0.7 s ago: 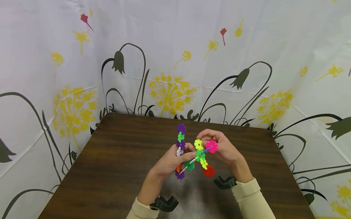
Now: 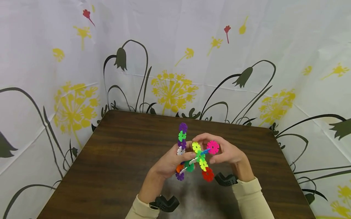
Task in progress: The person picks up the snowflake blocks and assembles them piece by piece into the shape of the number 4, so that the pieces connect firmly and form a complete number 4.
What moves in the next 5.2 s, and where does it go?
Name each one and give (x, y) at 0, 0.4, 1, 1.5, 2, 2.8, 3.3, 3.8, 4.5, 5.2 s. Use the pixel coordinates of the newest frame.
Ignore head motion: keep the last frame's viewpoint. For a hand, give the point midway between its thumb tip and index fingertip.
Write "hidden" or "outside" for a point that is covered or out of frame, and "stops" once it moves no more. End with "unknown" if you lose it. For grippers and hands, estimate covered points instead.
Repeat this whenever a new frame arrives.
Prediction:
multicolored snowflake block assembly: (193, 161) (191, 159) (191, 158) (190, 156) (189, 156) (189, 151) (187, 159) (186, 171) (189, 163) (184, 160)
orange snowflake block: hidden hidden (234, 150) (234, 150) (234, 150) (235, 152) (234, 151) (222, 147) (198, 140) (187, 141)
left hand: (190, 153) (189, 150) (189, 150) (187, 148) (186, 148) (184, 142) (181, 149) (182, 164) (185, 157) (179, 155)
right hand: (193, 149) (190, 148) (189, 148) (187, 147) (186, 147) (228, 146) (227, 151) (213, 146) (191, 139) (182, 142)

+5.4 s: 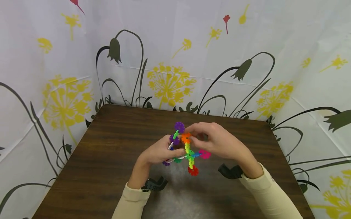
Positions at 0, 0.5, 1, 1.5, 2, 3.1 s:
multicolored snowflake block assembly: (183, 157) (184, 154) (183, 150) (182, 149) (182, 145) (186, 145)
orange snowflake block: (186, 138) (188, 136) (190, 133) (189, 135) (189, 130) (192, 137)
left hand: (177, 152) (181, 148) (179, 142) (179, 142) (173, 131) (177, 133)
right hand: (180, 138) (179, 142) (181, 140) (179, 140) (194, 140) (194, 143)

